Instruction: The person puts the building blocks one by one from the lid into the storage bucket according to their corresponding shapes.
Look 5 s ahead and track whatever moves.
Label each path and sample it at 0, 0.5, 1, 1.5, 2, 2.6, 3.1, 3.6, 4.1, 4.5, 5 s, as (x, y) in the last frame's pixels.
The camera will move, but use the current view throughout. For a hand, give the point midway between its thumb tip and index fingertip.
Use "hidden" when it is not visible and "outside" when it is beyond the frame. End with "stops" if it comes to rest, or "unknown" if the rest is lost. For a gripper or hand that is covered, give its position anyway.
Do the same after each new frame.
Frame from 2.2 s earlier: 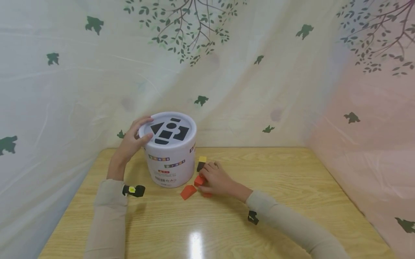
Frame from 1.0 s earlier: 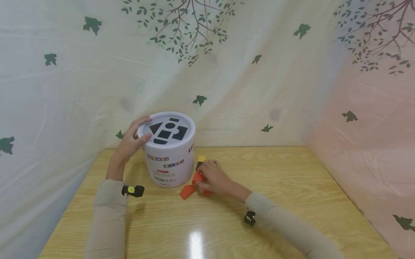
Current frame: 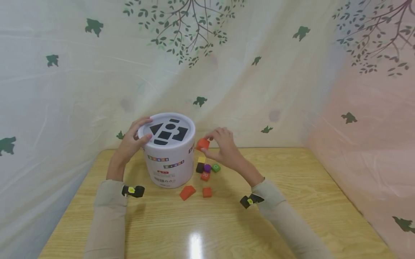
plain orange-red cube block: (203, 145) (190, 132) (178, 126) (169, 129) (165, 131) hidden hidden hidden hidden hidden hidden
right hand: (204, 145) (191, 132) (179, 127) (170, 129) (166, 131) (167, 132) (181, 130) (204, 139) (209, 159) (208, 168) (208, 170)

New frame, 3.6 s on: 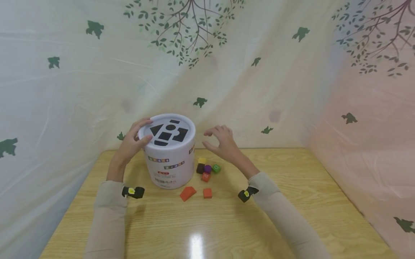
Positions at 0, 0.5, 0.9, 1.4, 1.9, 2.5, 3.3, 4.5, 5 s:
purple cylinder block: (207, 168) (207, 168) (207, 168) (208, 168) (208, 168) (208, 166) (208, 144) (181, 122) (176, 121)
right hand: (204, 139) (209, 159) (208, 168) (208, 170) (208, 170) (209, 167) (210, 145) (183, 121) (177, 122)

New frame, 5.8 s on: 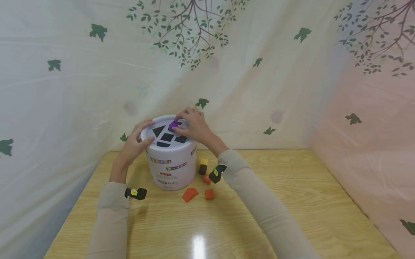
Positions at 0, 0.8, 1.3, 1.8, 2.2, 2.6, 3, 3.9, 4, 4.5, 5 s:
right hand: (175, 124) (180, 122) (197, 124) (209, 143) (208, 162) (206, 170) (203, 171) (200, 173) (199, 174) (199, 174) (203, 167)

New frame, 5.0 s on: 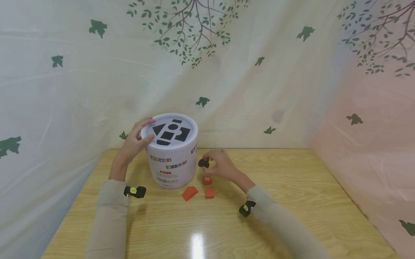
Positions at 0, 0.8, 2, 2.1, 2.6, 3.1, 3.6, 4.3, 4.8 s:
dark brown cylinder block: (204, 163) (202, 130) (173, 121) (173, 121) (172, 124) hidden hidden hidden hidden
right hand: (204, 164) (202, 131) (175, 120) (175, 120) (174, 122) (175, 122) (181, 121) (204, 131) (206, 153)

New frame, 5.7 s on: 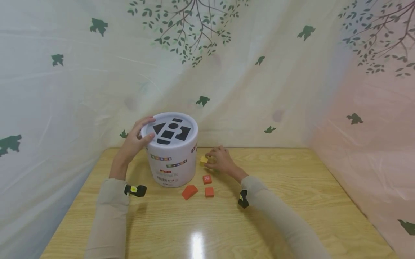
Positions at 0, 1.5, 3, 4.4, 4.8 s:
yellow cube block: (204, 160) (205, 153) (187, 122) (168, 130) hidden
right hand: (205, 161) (207, 153) (189, 122) (171, 130) (172, 130)

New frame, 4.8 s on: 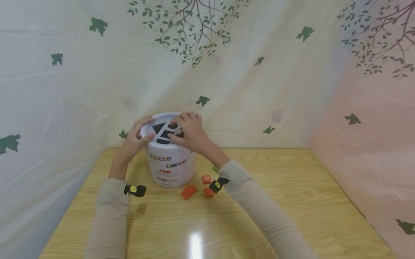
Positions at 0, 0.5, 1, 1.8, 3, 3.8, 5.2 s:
green cube block: (215, 169) (215, 169) (215, 169) (215, 169) (217, 168) (214, 157) (176, 125)
right hand: (171, 130) (182, 128) (205, 133) (215, 154) (218, 168) (215, 157) (177, 125)

